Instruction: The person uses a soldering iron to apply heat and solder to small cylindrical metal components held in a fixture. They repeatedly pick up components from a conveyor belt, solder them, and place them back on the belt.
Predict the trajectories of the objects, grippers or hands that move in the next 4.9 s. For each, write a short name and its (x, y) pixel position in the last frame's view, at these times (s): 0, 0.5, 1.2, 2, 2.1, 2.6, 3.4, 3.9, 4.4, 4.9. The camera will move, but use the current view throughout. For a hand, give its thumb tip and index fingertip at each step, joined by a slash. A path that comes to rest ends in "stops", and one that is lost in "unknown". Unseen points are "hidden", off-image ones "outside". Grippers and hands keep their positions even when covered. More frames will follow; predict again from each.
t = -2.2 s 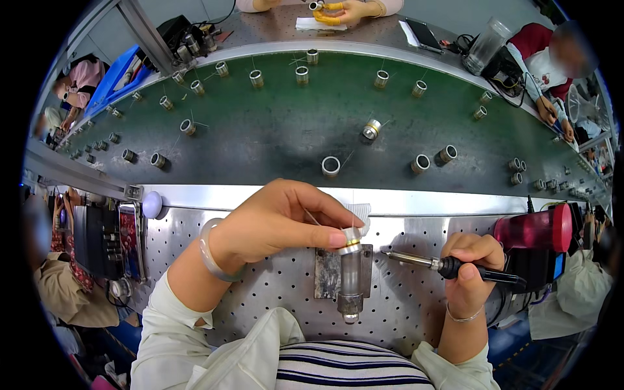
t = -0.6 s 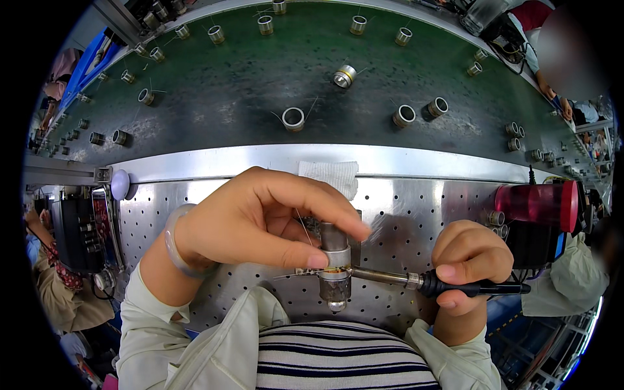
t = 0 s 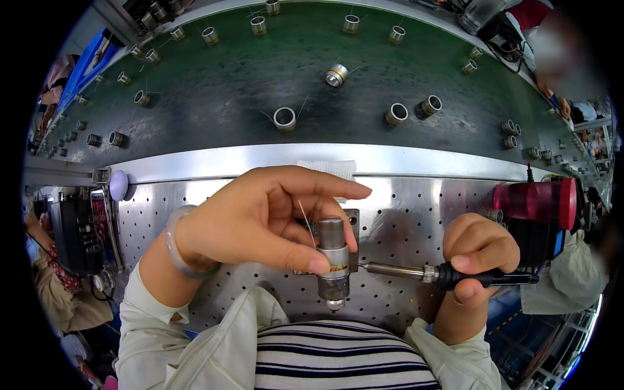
black-handled soldering iron: (447, 276) (438, 273) (441, 272) (439, 283) (442, 279) (439, 279) (460, 256) (467, 226) (462, 210) (456, 220)
metal cylinder with wire leads: (333, 261) (338, 262) (342, 259) (344, 258) (344, 258) (345, 257) (339, 231) (150, 90) stops
metal cylinder with wire leads: (336, 75) (336, 75) (336, 75) (336, 75) (336, 75) (336, 75) (336, 75) (336, 75) (305, 50) (357, 205)
left hand: (327, 277)/(364, 191) (330, 263)/(360, 184) (332, 262)/(363, 182) (336, 265)/(364, 181) (337, 266)/(364, 182) (341, 264)/(363, 182) (332, 229)/(356, 154) (174, 86)/(162, 60) (313, 79)/(315, 61) (332, 213)/(356, 183)
right hand: (443, 294)/(454, 264) (434, 293)/(445, 261) (436, 294)/(450, 261) (428, 308)/(444, 272) (433, 307)/(448, 269) (430, 306)/(445, 269) (470, 273)/(472, 241) (476, 229)/(475, 210) (464, 205)/(465, 199) (466, 219)/(464, 207)

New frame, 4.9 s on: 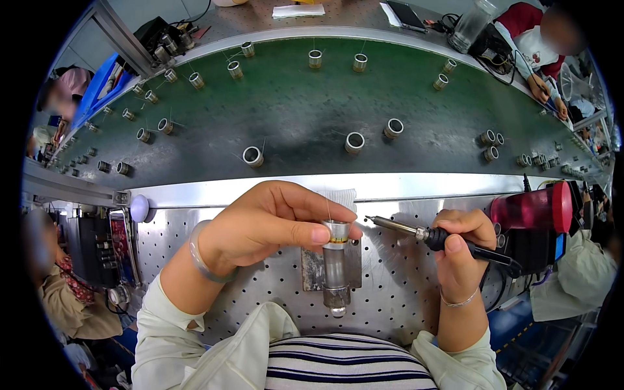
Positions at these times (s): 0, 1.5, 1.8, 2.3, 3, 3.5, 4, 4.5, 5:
black-handled soldering iron: (440, 240) (431, 287) (431, 288) (433, 287) (435, 285) (437, 282) stops
metal cylinder with wire leads: (336, 234) (343, 270) (342, 270) (348, 274) (351, 269) (354, 264) (355, 264) (358, 262) (361, 261)
left hand: (324, 239)/(347, 211) (333, 286)/(328, 270) (333, 284)/(329, 270) (345, 270)/(347, 265) (344, 276)/(345, 262) (340, 279)/(338, 266) (342, 281)/(341, 270) (342, 277)/(355, 261) (353, 272)/(381, 216)
right hand: (447, 239)/(448, 227) (425, 300)/(437, 275) (425, 302)/(436, 276) (424, 298)/(438, 277) (427, 295)/(438, 273) (430, 295)/(442, 270) (431, 301)/(443, 272) (431, 307)/(442, 274) (434, 306)/(445, 274)

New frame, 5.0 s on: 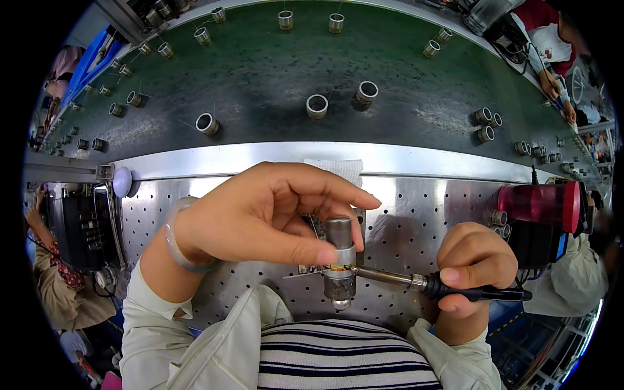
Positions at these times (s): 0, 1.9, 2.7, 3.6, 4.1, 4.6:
black-handled soldering iron: (438, 286) (447, 276) (462, 265) (464, 231) (465, 238) (466, 253)
metal cylinder with wire leads: (340, 260) (354, 255) (362, 253) (155, 80) stops
metal cylinder with wire leads: (317, 106) (317, 106) (317, 106) (317, 106) (369, 208) (371, 244)
left hand: (334, 267)/(372, 199) (342, 263)/(373, 185) (360, 260)/(385, 185) (270, 113)/(271, 77) (341, 218)/(363, 194) (356, 249)/(373, 172)
right hand: (427, 311)/(443, 275) (438, 296)/(455, 264) (463, 284)/(473, 251) (467, 233)/(471, 217) (467, 242)/(474, 224) (466, 260)/(474, 237)

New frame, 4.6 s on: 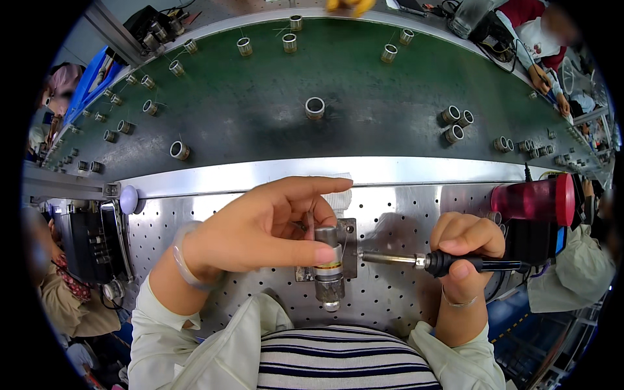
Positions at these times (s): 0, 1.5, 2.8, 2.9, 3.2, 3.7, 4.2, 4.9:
black-handled soldering iron: (443, 263) (430, 284) (439, 272) stops
metal cylinder with wire leads: (328, 258) (335, 264) (336, 264) (336, 263) (336, 263) (338, 263) (342, 263) (346, 262)
left hand: (324, 263)/(347, 187) (326, 282)/(325, 267) (323, 270)/(357, 187) (322, 272)/(358, 190) (326, 268)/(353, 190) (327, 267)/(354, 189) (333, 267)/(356, 189) (341, 267)/(359, 191)
right hand: (443, 271)/(450, 247) (420, 303)/(436, 273) (436, 291)/(447, 261) (434, 292)/(445, 261) (428, 289)/(440, 258) (427, 293)/(438, 264) (425, 302)/(440, 270) (429, 296)/(443, 267)

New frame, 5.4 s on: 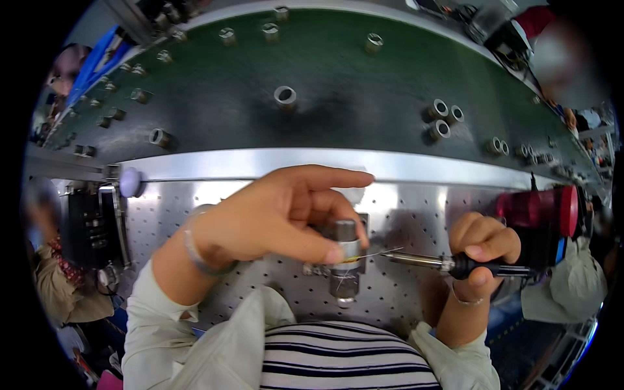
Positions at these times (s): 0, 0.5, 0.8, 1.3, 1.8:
black-handled soldering iron: (462, 265) (469, 247) (466, 244) (463, 246) (447, 279)
metal cylinder with wire leads: (346, 254) (168, 73) stops
metal cylinder with wire leads: (285, 97) (285, 97) (285, 97) (342, 210) (349, 260)
left hand: (340, 259)/(372, 183) (174, 80)/(170, 66) (256, 112)/(268, 66) (327, 210)/(344, 192) (339, 264)/(364, 219)
right hand: (469, 282)/(475, 251) (478, 255)/(477, 232) (472, 249)/(473, 228) (459, 251)/(468, 233) (441, 285)/(452, 264)

